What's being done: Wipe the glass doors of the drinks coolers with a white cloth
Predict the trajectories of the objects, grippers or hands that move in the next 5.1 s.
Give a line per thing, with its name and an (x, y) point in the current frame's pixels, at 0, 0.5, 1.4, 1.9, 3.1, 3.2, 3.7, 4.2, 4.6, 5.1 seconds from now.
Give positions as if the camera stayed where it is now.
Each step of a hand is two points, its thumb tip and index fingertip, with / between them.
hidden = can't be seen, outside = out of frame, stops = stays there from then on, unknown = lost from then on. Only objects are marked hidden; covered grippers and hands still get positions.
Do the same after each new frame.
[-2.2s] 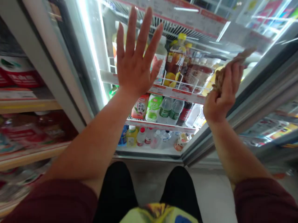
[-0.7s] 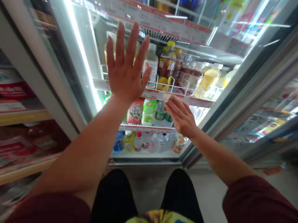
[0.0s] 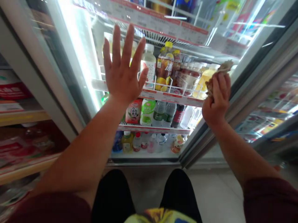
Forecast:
crumpled off-white cloth: (218, 76) (179, 60) (202, 82) (188, 80) (148, 58) (141, 54) (145, 59) (146, 53) (147, 48) (138, 38)
left hand: (148, 73)/(145, 40) (148, 75)/(145, 40) (146, 76)/(144, 41) (145, 75)/(143, 41) (151, 81)/(154, 56) (155, 85)/(152, 54) (160, 89)/(157, 61) unknown
right hand: (212, 98)/(215, 81) (175, 88)/(171, 67) (197, 103)/(197, 89) (193, 95)/(184, 82) (183, 81)/(180, 60) (184, 81)/(181, 60) (184, 82)/(183, 59) (185, 82)/(184, 60) stops

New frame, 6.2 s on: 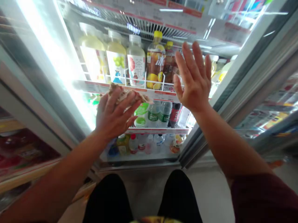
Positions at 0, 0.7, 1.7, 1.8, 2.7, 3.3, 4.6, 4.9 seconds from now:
crumpled off-white cloth: (128, 96) (83, 17) (84, 20) (102, 59) (82, 15) (132, 91) (84, 17) (110, 21)
left hand: (131, 108)/(136, 93) (111, 77)/(91, 33) (109, 81)/(92, 40) (121, 99)/(110, 67) (112, 80)/(94, 38) (135, 108)/(138, 87) (119, 80)/(108, 42) (127, 85)/(123, 50)
right hand: (175, 79)/(173, 52) (176, 79)/(173, 54) (176, 80)/(172, 55) (176, 80)/(172, 55) (176, 80)/(172, 56) (176, 82)/(173, 57) (179, 82)/(174, 60) (178, 83)/(174, 60)

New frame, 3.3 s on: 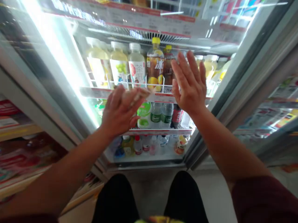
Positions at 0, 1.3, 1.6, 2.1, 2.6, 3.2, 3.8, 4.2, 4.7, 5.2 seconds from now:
crumpled off-white cloth: (133, 95) (89, 37) (111, 37) (123, 5) (111, 1) (82, 9) (167, 77) (194, 62) (176, 48) (176, 44)
left hand: (137, 111)/(138, 91) (121, 86)/(109, 54) (128, 90)/(123, 60) (141, 61)/(133, 14) (130, 57)/(123, 7) (154, 103)/(152, 74) (153, 95)/(147, 50) (121, 82)/(112, 54) (125, 85)/(113, 54) (125, 85)/(114, 54)
right hand: (174, 85)/(169, 62) (176, 85)/(170, 64) (176, 85)/(170, 64) (177, 83)/(171, 61) (176, 85)/(171, 62) (177, 86)/(171, 63) (161, 106)/(155, 88) (183, 84)/(178, 67) (166, 84)/(155, 66) (164, 76)/(157, 51)

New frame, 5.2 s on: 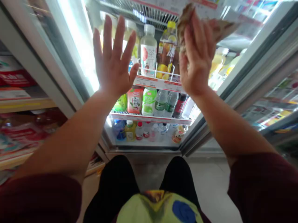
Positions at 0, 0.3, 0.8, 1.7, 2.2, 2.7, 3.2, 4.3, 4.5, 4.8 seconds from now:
crumpled off-white cloth: (198, 30) (185, 28) (205, 20) (203, 64) (193, 85) (186, 91) (167, 88) (174, 69) (171, 88) (175, 92)
right hand: (180, 61)/(178, 35) (174, 58)/(165, 36) (182, 46)/(177, 21) (185, 79)/(171, 69) (186, 95)/(174, 87) (184, 97)/(170, 89) (166, 97)/(151, 91) (164, 88)/(152, 73) (166, 99)/(152, 92) (176, 99)/(163, 92)

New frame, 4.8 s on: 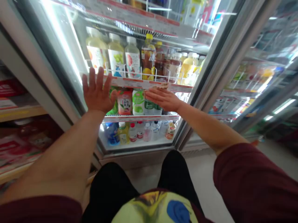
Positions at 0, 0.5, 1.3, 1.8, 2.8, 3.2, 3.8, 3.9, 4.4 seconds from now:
crumpled off-white cloth: (157, 89) (179, 87) (159, 79) (144, 60) (93, 19) (116, 39) (129, 32) (144, 71) (138, 89)
left hand: (116, 92)/(110, 74) (116, 91)/(110, 73) (116, 91)/(109, 73) (116, 92)/(110, 74) (112, 60)/(106, 34) (123, 67)/(125, 52) (139, 60)/(138, 47) (147, 82)/(151, 73) (142, 97)/(151, 89)
right hand: (159, 95)/(148, 90) (176, 97)/(168, 90) (158, 93)/(146, 84) (134, 77)/(121, 66) (159, 95)/(157, 82) stops

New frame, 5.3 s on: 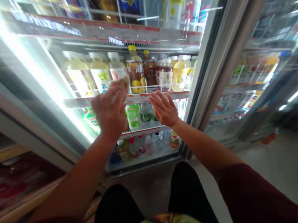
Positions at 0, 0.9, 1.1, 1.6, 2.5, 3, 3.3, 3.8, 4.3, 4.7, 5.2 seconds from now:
crumpled off-white cloth: (117, 85) (100, 56) (132, 93) (139, 78) (96, 68) (45, 69) (79, 74) (77, 75) (75, 75) (128, 77) (172, 79)
left hand: (123, 106)/(127, 94) (114, 81)/(116, 65) (134, 104)/(141, 94) (139, 85)/(145, 74) (109, 86)/(112, 68) (92, 85)/(91, 61) (95, 95)/(108, 76) unknown

